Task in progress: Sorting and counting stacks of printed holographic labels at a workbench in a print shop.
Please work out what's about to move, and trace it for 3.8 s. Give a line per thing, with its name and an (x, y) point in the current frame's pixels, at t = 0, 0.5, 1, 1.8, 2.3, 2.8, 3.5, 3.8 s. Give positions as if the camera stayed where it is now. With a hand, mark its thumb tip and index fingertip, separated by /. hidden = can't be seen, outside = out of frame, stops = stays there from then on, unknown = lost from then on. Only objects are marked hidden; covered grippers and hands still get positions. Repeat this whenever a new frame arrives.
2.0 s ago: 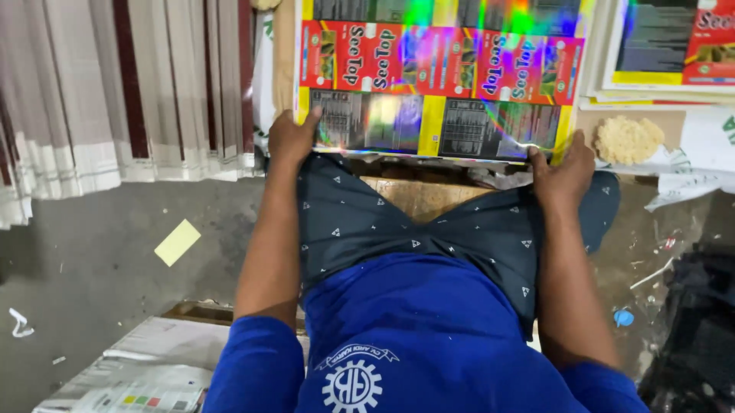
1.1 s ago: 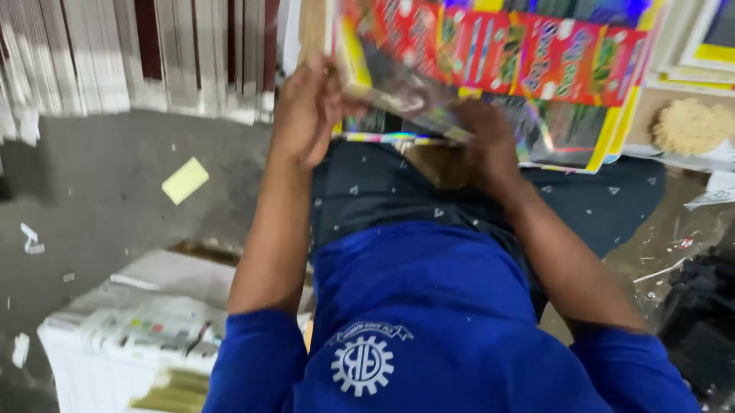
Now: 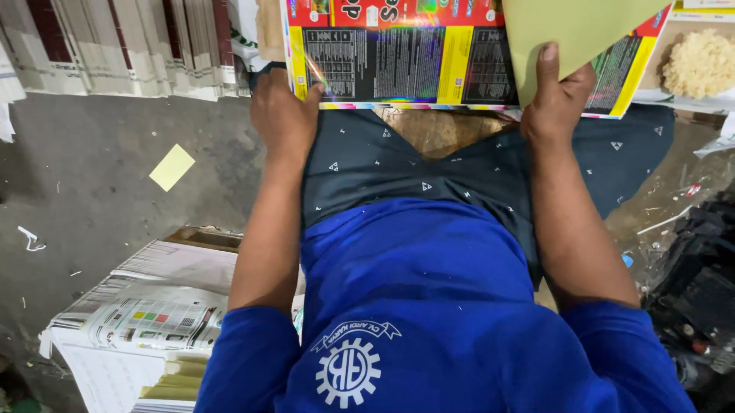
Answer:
stack of holographic SeeTop label sheets: (465, 40) (454, 45) (451, 55) (459, 31) (461, 37) (448, 45) (458, 35) (466, 35)
left hand: (319, 91)/(288, 84) (297, 68)/(288, 69) (307, 13)/(314, 27) (311, 85)/(292, 91) (302, 59)/(294, 64) (343, 12)/(343, 24) (301, 60)/(296, 64) (301, 18)/(311, 24)
right hand: (550, 48)/(544, 42) (548, 52)/(544, 44) (499, 58)/(500, 43) (578, 36)/(593, 17) (495, 61)/(495, 40) (490, 49)/(493, 37) (527, 43)/(524, 43) (472, 89)/(456, 51)

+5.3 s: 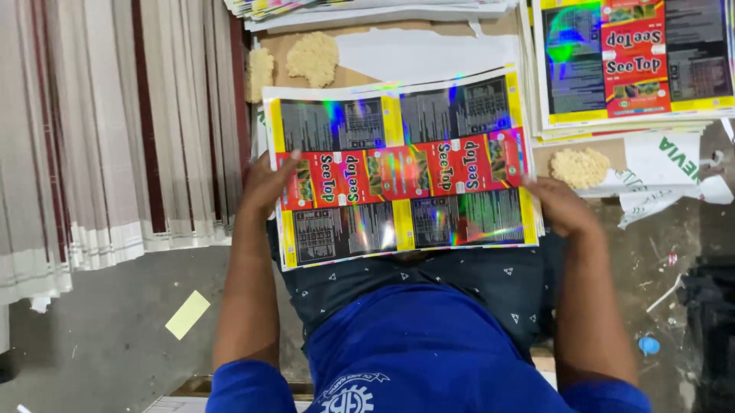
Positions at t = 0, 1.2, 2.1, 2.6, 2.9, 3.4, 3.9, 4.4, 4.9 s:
stack of holographic SeeTop label sheets: (399, 170) (409, 166) (425, 118) (429, 112) (416, 114) (411, 129) (404, 134) (404, 135) (438, 113)
left hand: (294, 153)/(289, 157) (304, 140)/(302, 145) (271, 146)/(238, 107) (272, 143)/(242, 105) (273, 141)/(245, 112) (203, 106)/(211, 89) (220, 128)/(218, 100) (220, 117)/(226, 105) (274, 109)/(243, 76)
right hand: (528, 175)/(517, 178) (512, 136)/(510, 138) (566, 125)/(589, 89) (558, 122)/(580, 79) (556, 116)/(578, 86) (552, 115)/(573, 85) (544, 116)/(569, 82) (552, 119)/(592, 68) (574, 103)/(649, 60)

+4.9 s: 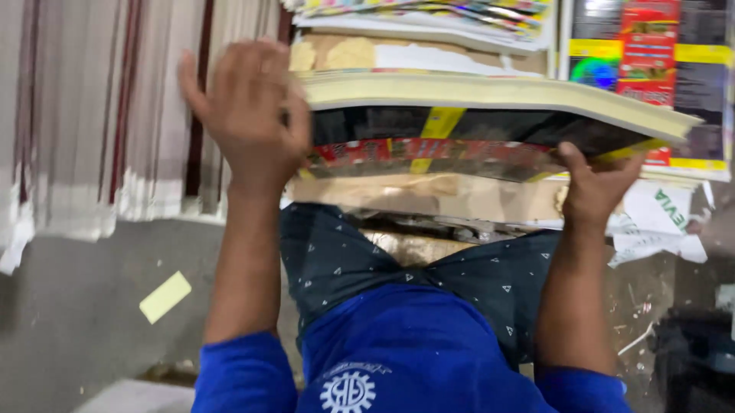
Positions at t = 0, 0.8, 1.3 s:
stack of holographic SeeTop label sheets: (448, 128) (443, 128) (431, 129)
left hand: (303, 90)/(285, 51) (428, 120)/(434, 59) (424, 123)/(445, 82)
right hand: (563, 147)/(630, 121) (504, 91)/(497, 71) (492, 99)/(488, 96)

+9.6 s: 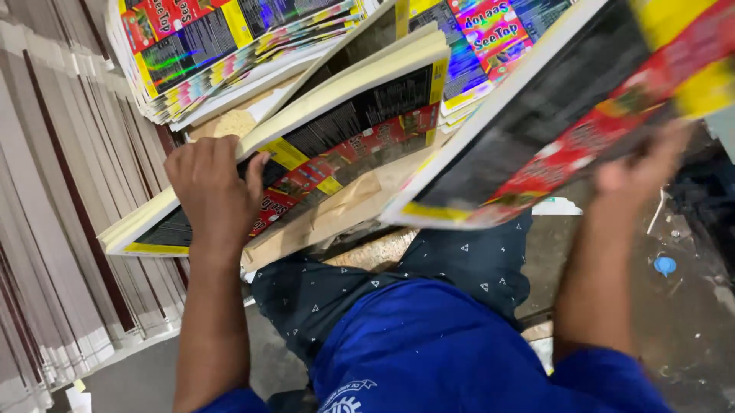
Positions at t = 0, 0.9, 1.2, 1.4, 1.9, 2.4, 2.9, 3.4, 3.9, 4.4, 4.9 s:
stack of holographic SeeTop label sheets: (304, 161) (340, 145) (345, 135) (343, 137) (288, 187) (310, 182) (339, 168) (389, 217) (360, 197) (371, 193) (371, 189)
left hand: (261, 152)/(231, 135) (278, 138)/(282, 125) (308, 94)/(309, 86) (303, 100)/(292, 88) (261, 174)/(243, 142) (231, 237)/(133, 234) (239, 258)/(188, 233) (280, 285)/(264, 280) (262, 226)/(260, 242) (264, 218)/(276, 234) (300, 278)/(299, 270)
right hand: (680, 119)/(669, 83) (367, 208)/(354, 199) (379, 174)/(373, 180) (362, 173)/(361, 185) (462, 76)/(458, 68) (439, 91)/(448, 45) (464, 93)/(466, 58) (491, 139)/(493, 136) (438, 127)/(447, 113) (432, 127)/(436, 121) (436, 116)/(439, 113)

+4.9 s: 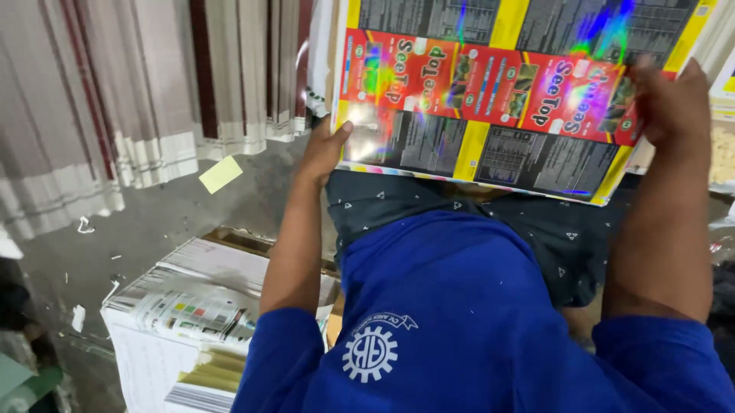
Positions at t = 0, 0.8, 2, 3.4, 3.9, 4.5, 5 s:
stack of holographic SeeTop label sheets: (496, 86) (499, 79) (493, 72) (508, 75) (491, 85) (512, 89) (532, 96)
round beige sponge-like lump: (722, 155) (722, 155) (722, 155) (722, 155) (722, 155) (725, 169) (719, 183)
left hand: (350, 122)/(351, 111) (362, 112)/(361, 104) (509, 189)/(500, 181) (351, 127)/(336, 119) (360, 127)/(351, 120) (387, 129)/(366, 106) (551, 198)/(550, 148)
right hand: (647, 58)/(650, 56) (632, 118)/(638, 118) (587, 121)/(599, 101) (580, 131)/(606, 107) (604, 128)/(673, 111) (710, 169)/outside (688, 195)/(713, 175)

